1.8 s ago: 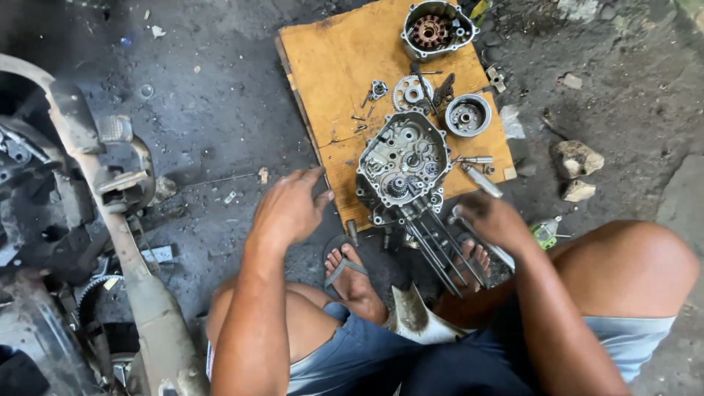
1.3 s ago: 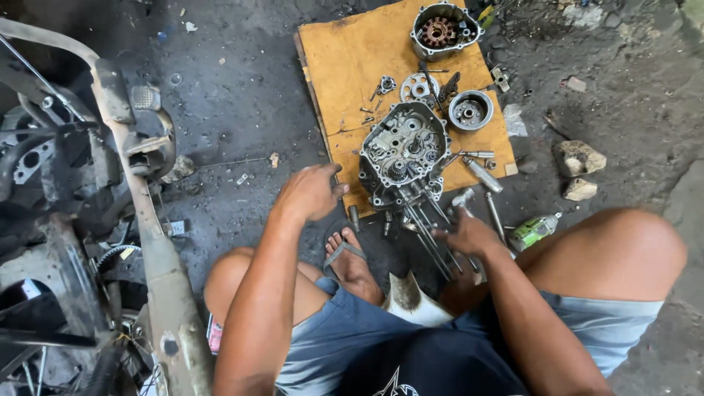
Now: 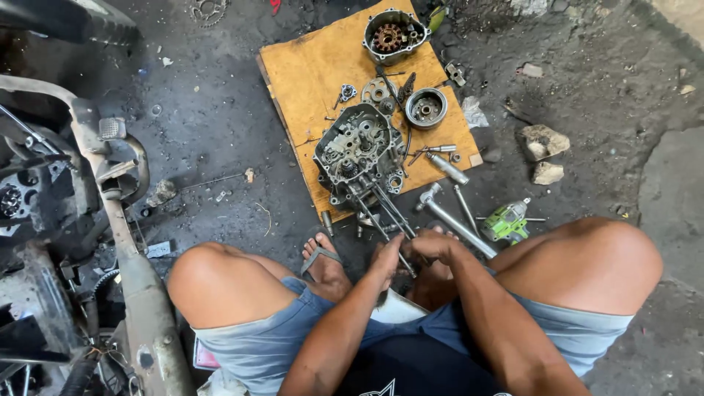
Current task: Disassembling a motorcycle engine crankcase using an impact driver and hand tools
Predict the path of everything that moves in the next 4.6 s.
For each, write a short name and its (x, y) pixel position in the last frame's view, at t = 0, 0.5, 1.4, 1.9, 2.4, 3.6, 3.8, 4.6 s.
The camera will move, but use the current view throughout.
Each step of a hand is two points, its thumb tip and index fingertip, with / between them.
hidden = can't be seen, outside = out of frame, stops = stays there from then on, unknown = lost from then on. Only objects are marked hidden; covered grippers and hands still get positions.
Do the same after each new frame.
hollow crankcase half with long studs: (355, 148) (343, 140) (344, 138) (355, 140) (343, 141) (355, 149) stops
crankcase half with crankshaft and gears: (372, 187) (357, 172) (366, 177) (367, 184) (357, 185) (366, 189) stops
left hand: (411, 232)/(404, 246) (364, 203)/(369, 214) (393, 222)/(401, 236) (398, 243)/(399, 250) (353, 226)/(351, 234) (330, 171)/(317, 184) (334, 165)/(320, 175) (328, 168)/(324, 178)
right hand: (406, 257)/(412, 249) (374, 195)/(374, 212) (383, 222)/(392, 226) (392, 239)/(396, 240) (357, 223)/(361, 233) (398, 162)/(412, 161) (381, 141)/(402, 144) (384, 145)/(397, 143)

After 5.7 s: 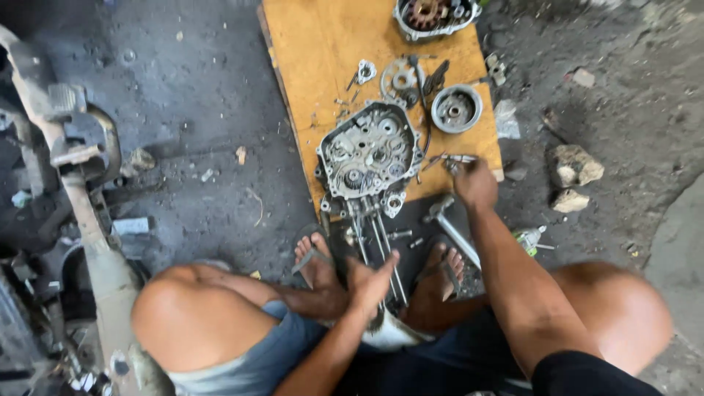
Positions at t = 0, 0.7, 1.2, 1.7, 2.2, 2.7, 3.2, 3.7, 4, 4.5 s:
steel ball-peen hammer: (454, 229) (481, 154) (441, 132) (417, 157) (417, 152) (412, 152) (431, 137) (427, 148) (438, 144) (444, 142)
left hand: (397, 252)/(362, 253) (398, 256)/(388, 260) (403, 257)/(390, 257) (398, 259)/(389, 260) (398, 259)/(387, 263) (377, 242)/(345, 233) (386, 234)/(382, 240) (371, 211)/(368, 222) (370, 204)/(376, 219) (381, 222)/(375, 228)
right hand: (447, 171)/(461, 166) (460, 172)/(476, 161) (408, 145)/(416, 154) (388, 170)/(404, 174) (396, 168)/(411, 169) (397, 170)/(413, 171) (420, 160)/(430, 159) (413, 160)/(421, 156) (414, 152)/(424, 147) (420, 145)/(430, 146)

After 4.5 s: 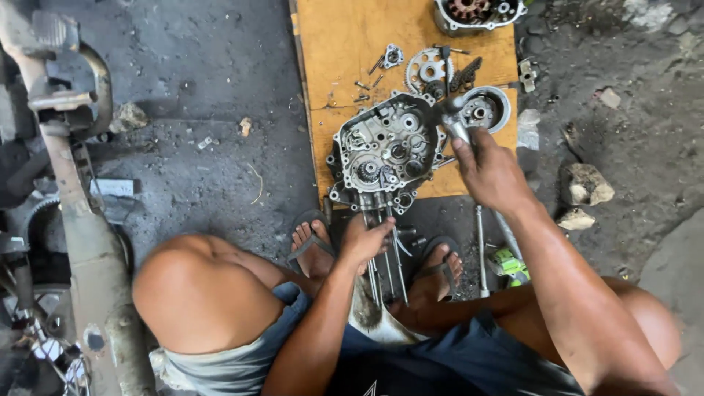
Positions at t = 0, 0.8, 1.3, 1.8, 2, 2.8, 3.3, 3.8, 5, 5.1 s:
steel ball-peen hammer: (464, 141) (434, 144) (435, 155) (443, 145) (427, 160) (438, 142) (429, 158) (427, 154) (433, 151) (445, 136)
left hand: (393, 215)/(384, 220) (370, 208)/(381, 219) (377, 208)/(387, 220) (375, 208)/(385, 220) (375, 211)/(384, 222) (375, 211)/(384, 221) (377, 210)/(384, 220) stops
right hand: (457, 142)/(463, 145) (429, 158)/(434, 154) (426, 162)/(435, 159) (429, 158)/(434, 154) (421, 165)/(429, 165) (431, 154)/(437, 148) (423, 159)/(434, 158) (421, 163)/(433, 159) (421, 163)/(436, 160) (429, 156)/(444, 159)

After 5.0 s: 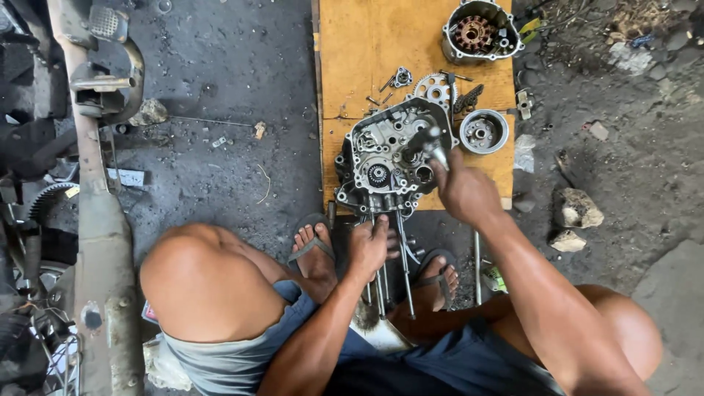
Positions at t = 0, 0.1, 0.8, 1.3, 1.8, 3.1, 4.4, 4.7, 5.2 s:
hollow crankcase half with long studs: (396, 147) (395, 143) (394, 145) (402, 136) (350, 69) (330, 38) stops
crankcase half with crankshaft and gears: (380, 201) (380, 201) (380, 201) (380, 201) (380, 201) (380, 201) (380, 201) (380, 201) (391, 187)
steel ball-peen hammer: (440, 158) (452, 145) (442, 150) (503, 129) (675, 219) (553, 127) (467, 237) stops
left hand: (384, 214)/(390, 224) (386, 214)/(392, 223) (387, 215)/(393, 225) (386, 215)/(392, 222) (327, 136)/(328, 147) (307, 125)/(306, 128) (320, 218)/(320, 220) (336, 219)/(331, 218) (352, 246)/(346, 250)
right hand: (428, 167)/(441, 168) (436, 161)/(450, 166) (433, 159)/(452, 167) (495, 140)/(499, 151) outside (530, 144)/(546, 143) (454, 231)/(455, 212) (451, 227)/(453, 214) (361, 259)/(364, 269)

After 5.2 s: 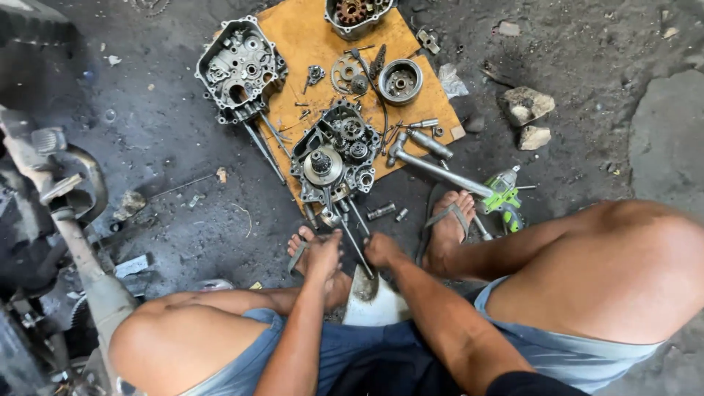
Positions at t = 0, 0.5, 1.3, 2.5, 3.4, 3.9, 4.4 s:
crankcase half with crankshaft and gears: (336, 155) (331, 151) (329, 153) (325, 150) (318, 151) (319, 165) (324, 168)
left hand: (341, 230)/(340, 237) (352, 235)/(355, 249) (349, 250)/(349, 255) (334, 237)/(331, 247) (289, 250)/(268, 249) (277, 264)/(270, 264) (293, 270)/(278, 261)
right hand: (362, 242)/(372, 251) (352, 229)/(358, 236) (345, 245)/(355, 249) (331, 236)/(345, 245) (295, 252)/(288, 242) (337, 260)/(335, 253) (360, 256)/(366, 254)

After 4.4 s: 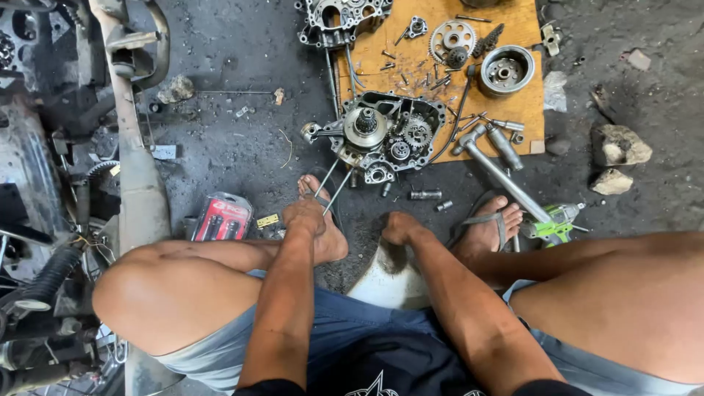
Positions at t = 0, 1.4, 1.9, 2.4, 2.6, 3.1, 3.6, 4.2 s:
left hand: (319, 221)/(307, 208) (376, 254)/(358, 235) (385, 248)/(368, 237) (381, 253)/(363, 239) (380, 254)/(359, 246) (382, 258)/(365, 238) stops

